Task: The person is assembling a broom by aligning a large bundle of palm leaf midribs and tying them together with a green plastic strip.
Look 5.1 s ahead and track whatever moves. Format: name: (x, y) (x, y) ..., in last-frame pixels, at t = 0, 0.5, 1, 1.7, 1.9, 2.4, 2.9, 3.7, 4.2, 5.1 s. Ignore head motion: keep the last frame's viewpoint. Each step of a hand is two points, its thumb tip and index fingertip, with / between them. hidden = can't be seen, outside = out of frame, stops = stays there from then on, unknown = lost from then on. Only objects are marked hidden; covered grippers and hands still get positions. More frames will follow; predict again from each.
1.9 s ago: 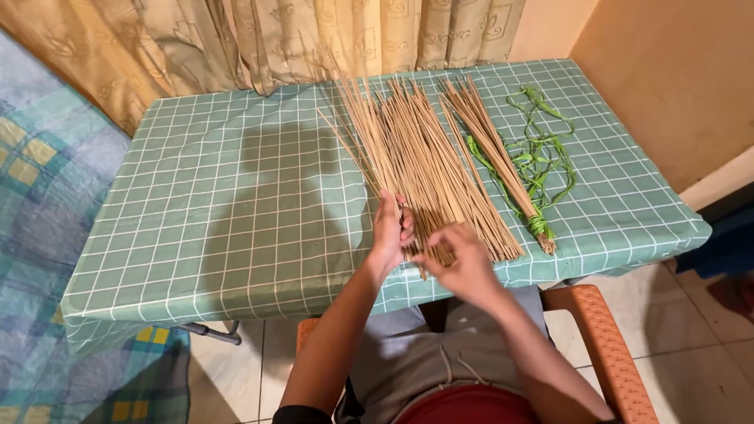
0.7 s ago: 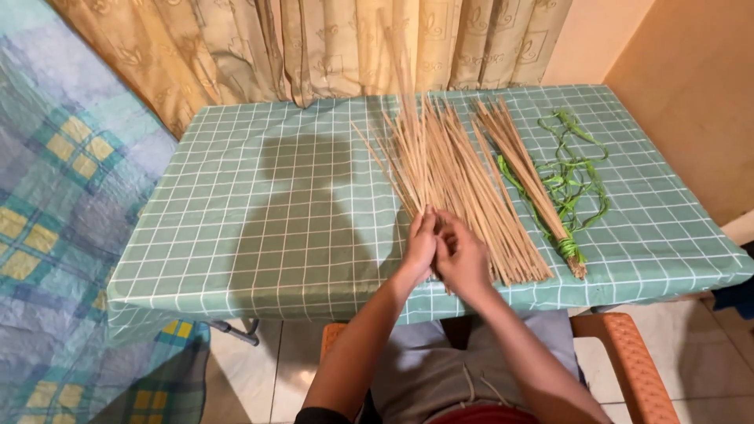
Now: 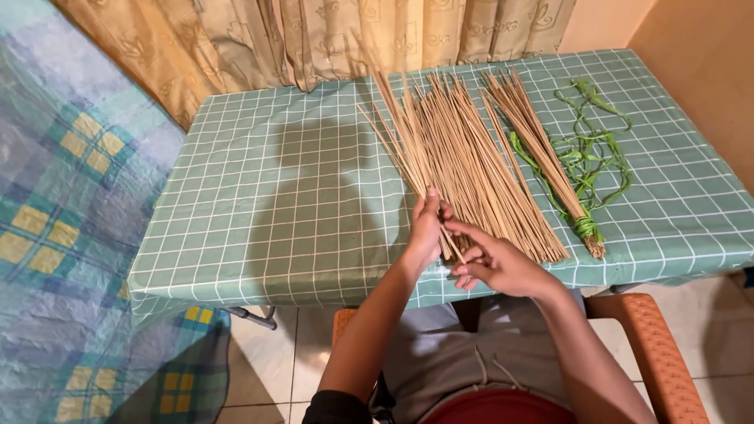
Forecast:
untied bunch of palm leaf midribs: (411, 153) (416, 146) (418, 145) (420, 146) (419, 144) (413, 156) (411, 147) (413, 151) (429, 140) (424, 138)
left hand: (430, 187)/(438, 200) (414, 184)/(439, 203) (417, 186)/(439, 203) (422, 184)/(444, 202) (435, 181)/(445, 202) (429, 187)/(443, 197) (410, 186)/(439, 200) (416, 184)/(442, 197) (419, 185)/(456, 196) (420, 185)/(456, 197)
right hand: (463, 270)/(446, 224) (473, 232)/(472, 222) (504, 237)/(514, 202) (489, 229)/(491, 199) (450, 240)/(452, 212) (468, 238)/(480, 206) (445, 263)/(471, 243) (450, 261)/(468, 243) (493, 240)/(503, 226) (526, 224)/(524, 193)

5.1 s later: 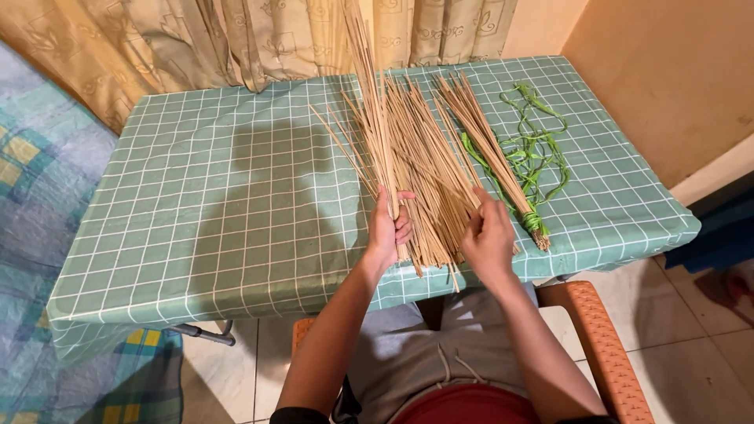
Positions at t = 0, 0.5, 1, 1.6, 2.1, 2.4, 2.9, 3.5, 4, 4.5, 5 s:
single palm leaf midrib: hidden hidden hidden hidden hidden hidden hidden (441, 209) (446, 183) (440, 171) (426, 178)
left hand: (376, 187)/(412, 197) (377, 186)/(410, 196) (395, 187)/(405, 208) (372, 187)/(403, 202) (374, 188)/(401, 205) (399, 185)/(408, 203) (395, 186)/(402, 207) (380, 186)/(402, 203) (382, 186)/(401, 203) stops
right hand: (479, 220)/(475, 191) (501, 210)/(495, 188) (397, 257)/(404, 259) (437, 243)/(440, 227) (491, 214)/(482, 196) (420, 245)/(409, 228) (430, 235)/(432, 228) (451, 246)/(454, 247) (455, 211)/(460, 212) (451, 204)/(451, 192) (438, 208)/(437, 194)

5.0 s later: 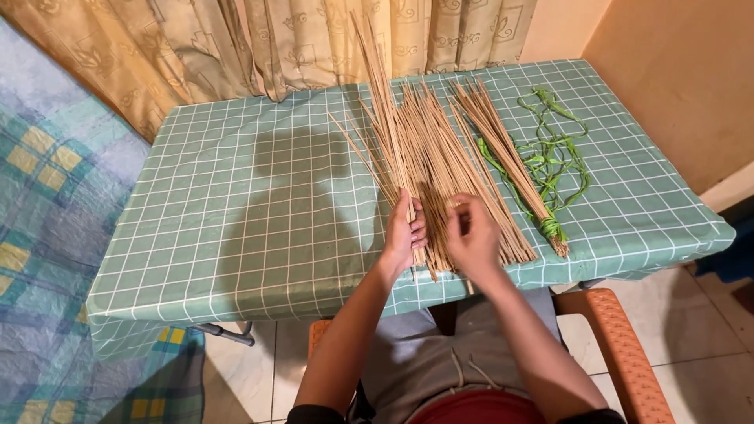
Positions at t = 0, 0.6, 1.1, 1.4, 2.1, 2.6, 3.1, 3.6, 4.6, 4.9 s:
untied bunch of palm leaf midribs: (391, 141) (390, 151) (373, 162) (373, 160) (387, 151) (386, 146) (386, 146) (397, 151) (389, 155) (402, 142)
single palm leaf midrib: (441, 183) (402, 198) hidden hidden hidden hidden hidden hidden hidden hidden
left hand: (402, 190)/(419, 208) (417, 199)/(421, 215) (403, 195)/(404, 212) (403, 192)/(403, 211) (407, 190)/(409, 210) (382, 192)/(414, 203) (385, 192)/(417, 203) (429, 204)/(429, 204) (417, 191)/(421, 206) (387, 191)/(424, 205)
right hand: (452, 213)/(451, 199) (418, 256)/(429, 248) (444, 325)/(446, 302) (442, 305)/(444, 294) (421, 265)/(431, 258) (453, 231)/(460, 217) (483, 222)/(482, 193) (420, 236)/(426, 201) (428, 273)/(436, 237) (435, 238)/(443, 218)

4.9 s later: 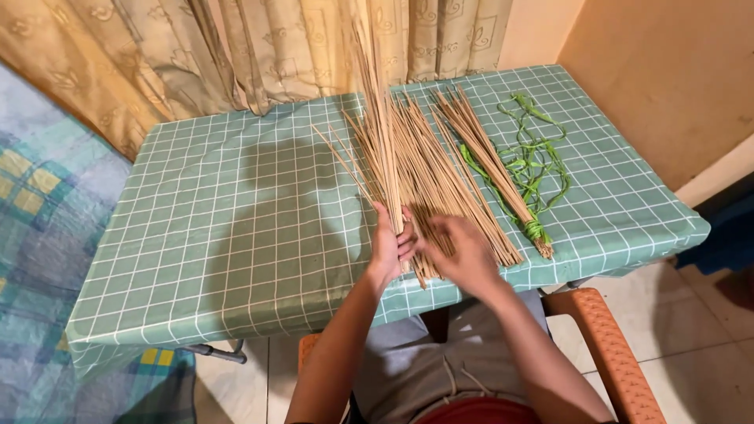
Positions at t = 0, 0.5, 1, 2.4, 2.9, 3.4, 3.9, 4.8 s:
untied bunch of palm leaf midribs: (383, 153) (377, 157) (379, 160) (358, 174) (367, 154) (369, 155) (369, 155) (360, 165)
left hand: (371, 202)/(408, 214) (369, 202)/(404, 216) (374, 203)/(405, 217) (385, 200)/(390, 217) (373, 202)/(397, 219) (374, 202)/(398, 217) (375, 202)/(400, 217) (405, 217)/(400, 218)
right hand: (420, 246)/(427, 227) (482, 234)/(502, 194) (498, 217)/(496, 193) (417, 293)/(420, 273) (431, 246)/(440, 241) (460, 243)/(459, 221) (487, 222)/(480, 221) (412, 261)/(408, 261)

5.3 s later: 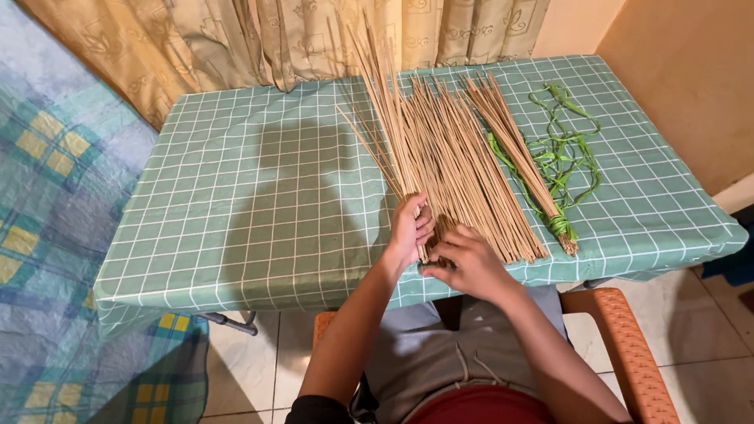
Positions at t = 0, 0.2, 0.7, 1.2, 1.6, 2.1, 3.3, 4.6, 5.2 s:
left hand: (424, 194)/(422, 205) (428, 192)/(421, 207) (416, 188)/(420, 202) (420, 191)/(421, 202) (419, 188)/(425, 201) (435, 197)/(429, 204) (425, 190)/(424, 204) (399, 185)/(427, 206) (400, 184)/(422, 202)
right hand: (424, 269)/(434, 259) (424, 266)/(439, 257) (433, 247)/(451, 247) (480, 233)/(467, 210) (463, 234)/(464, 210) (439, 239)/(447, 238) (517, 215)/(507, 200) (422, 269)/(433, 248) (468, 236)/(483, 219)

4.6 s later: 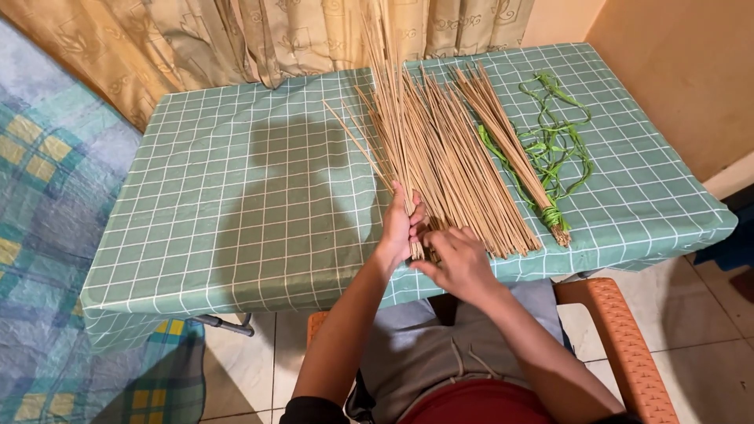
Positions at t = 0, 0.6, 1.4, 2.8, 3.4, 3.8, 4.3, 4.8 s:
untied bunch of palm leaf midribs: (395, 134) (389, 132) (395, 134) (378, 141) (381, 185) (400, 216) (386, 238) (394, 193)
left hand: (388, 181)/(418, 201) (390, 180)/(413, 198) (395, 181)/(417, 198) (406, 179)/(410, 200) (402, 234)/(412, 254) (418, 288)/(416, 307) (417, 310)/(415, 316) (422, 246)/(420, 253)
right hand: (414, 266)/(424, 245) (460, 231)/(474, 213) (501, 217)/(495, 191) (402, 267)/(408, 266) (487, 252)/(510, 255) (512, 293)/(518, 296) (509, 298)/(513, 301) (502, 239)/(501, 248)

